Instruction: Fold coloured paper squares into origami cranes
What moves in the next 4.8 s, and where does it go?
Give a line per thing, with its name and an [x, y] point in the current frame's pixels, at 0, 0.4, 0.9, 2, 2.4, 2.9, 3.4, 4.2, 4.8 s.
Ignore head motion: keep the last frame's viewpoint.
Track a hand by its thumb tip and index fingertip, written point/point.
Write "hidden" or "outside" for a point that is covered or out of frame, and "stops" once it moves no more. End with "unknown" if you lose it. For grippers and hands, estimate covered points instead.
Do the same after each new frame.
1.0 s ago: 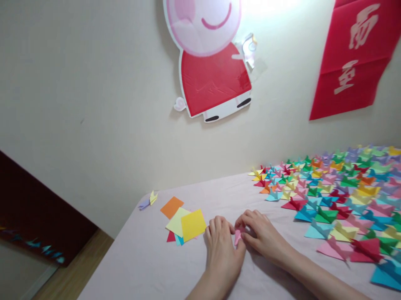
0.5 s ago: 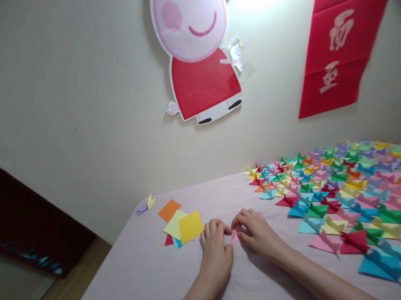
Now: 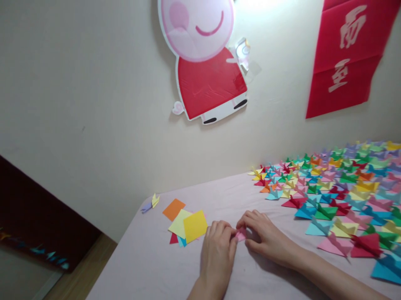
pink origami paper: [241, 236] [239, 231] [240, 230] [239, 227] [239, 230] [241, 230] [243, 232] [236, 223] [238, 226]
left hand: [235, 238]/[240, 237] [234, 234]/[238, 237] [233, 231]/[236, 234] [233, 230]/[235, 234] [231, 234]/[234, 236] [235, 233]/[236, 236] [237, 236]/[240, 241] [234, 230]/[235, 239] [235, 229]/[236, 231]
right hand: [251, 239]/[239, 234] [242, 229]/[241, 233] [245, 224]/[245, 230] [244, 223]/[245, 229] [243, 227]/[246, 235] [246, 225]/[249, 232] [248, 229]/[248, 233] [246, 226]/[239, 229] [244, 224]/[241, 229]

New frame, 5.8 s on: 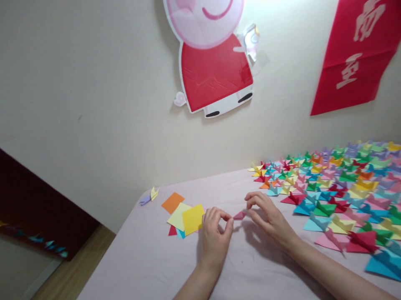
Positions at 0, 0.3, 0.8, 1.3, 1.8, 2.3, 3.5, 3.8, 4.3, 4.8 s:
pink origami paper: [239, 216] [240, 220] [237, 206] [235, 198] [232, 202] [231, 206] [231, 202] [231, 202] [231, 205] [233, 201]
left hand: [229, 220]/[231, 225] [235, 222]/[236, 225] [234, 208]/[234, 214] [235, 204]/[236, 212] [231, 200]/[232, 207] [228, 199]/[229, 205] [231, 201]/[230, 204] [230, 204]/[227, 200] [231, 206]/[227, 194] [229, 202]/[229, 203]
right hand: [251, 210]/[249, 211] [246, 218]/[243, 222] [251, 198]/[253, 204] [236, 196]/[238, 203] [234, 199]/[236, 207] [232, 203]/[236, 213] [234, 198]/[236, 207] [234, 198]/[237, 206] [232, 201]/[236, 210] [236, 198]/[237, 205]

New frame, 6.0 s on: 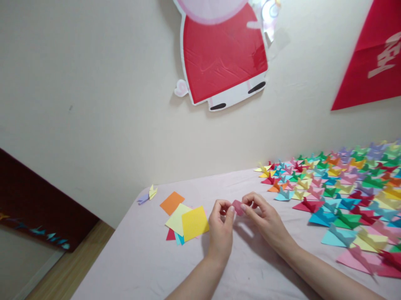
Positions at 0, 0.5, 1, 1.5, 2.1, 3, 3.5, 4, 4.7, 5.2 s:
pink origami paper: [238, 208] [238, 209] [241, 214] [236, 212] [238, 217] [239, 222] stops
left hand: [232, 207]/[234, 210] [231, 207]/[232, 211] [237, 210]/[238, 214] [232, 206]/[234, 209] [229, 216]/[238, 214] [238, 224]/[242, 221] [237, 219]/[242, 220] [238, 215]/[237, 220] [233, 212]/[236, 217] [233, 211]/[236, 216]
right hand: [241, 205]/[242, 210] [240, 205]/[239, 211] [240, 204]/[242, 212] [239, 205]/[244, 220] [248, 217]/[240, 210] [247, 216]/[244, 222] [250, 216]/[244, 219] [248, 214]/[245, 218] [244, 214]/[240, 215] [243, 212]/[241, 216]

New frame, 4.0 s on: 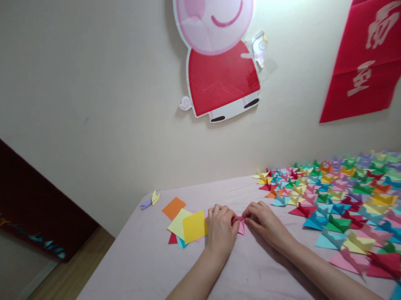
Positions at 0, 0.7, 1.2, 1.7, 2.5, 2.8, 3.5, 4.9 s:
left hand: [237, 219]/[237, 225] [233, 216]/[236, 221] stops
right hand: [247, 218]/[244, 222] [243, 219]/[239, 220] [242, 217]/[240, 221] [241, 218]/[239, 222] [238, 218]/[239, 223] stops

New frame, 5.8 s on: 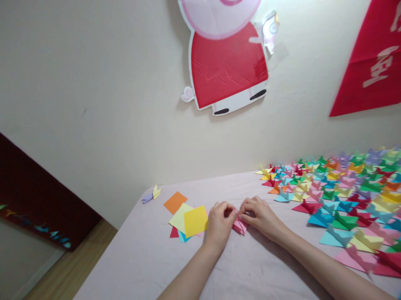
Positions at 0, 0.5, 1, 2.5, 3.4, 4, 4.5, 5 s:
left hand: [235, 211]/[236, 215] [232, 207]/[236, 215] [234, 213]/[235, 215] [232, 210]/[235, 213] [234, 218]/[238, 216] [236, 228]/[234, 211] [234, 230]/[230, 209] [235, 229]/[238, 219]
right hand: [240, 215]/[242, 221] [238, 215]/[241, 221] [239, 215]/[241, 221] [243, 216]/[242, 218] [243, 225]/[241, 215] [242, 220]/[238, 221] stops

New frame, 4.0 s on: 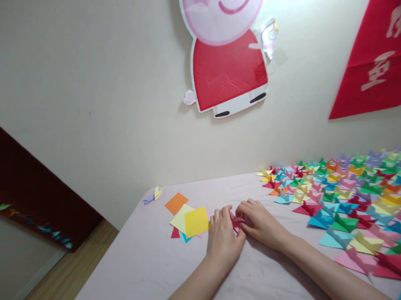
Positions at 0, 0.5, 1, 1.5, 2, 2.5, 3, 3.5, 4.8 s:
pink origami paper: [237, 223] [239, 223] [244, 230] [247, 226] stops
left hand: [236, 229]/[234, 212] [234, 231]/[230, 210] [235, 230]/[239, 219] [246, 244]/[246, 230] [248, 246]/[249, 236] [252, 247]/[250, 229] [252, 248]/[251, 233] [251, 248]/[251, 236] [252, 251]/[251, 239]
right hand: [242, 221]/[239, 222] [244, 222]/[235, 221] [244, 221]/[241, 224] [248, 224]/[242, 224] [245, 210]/[251, 221] [245, 206]/[253, 219] [246, 209]/[254, 221] [251, 208]/[256, 218] [248, 211]/[252, 220]

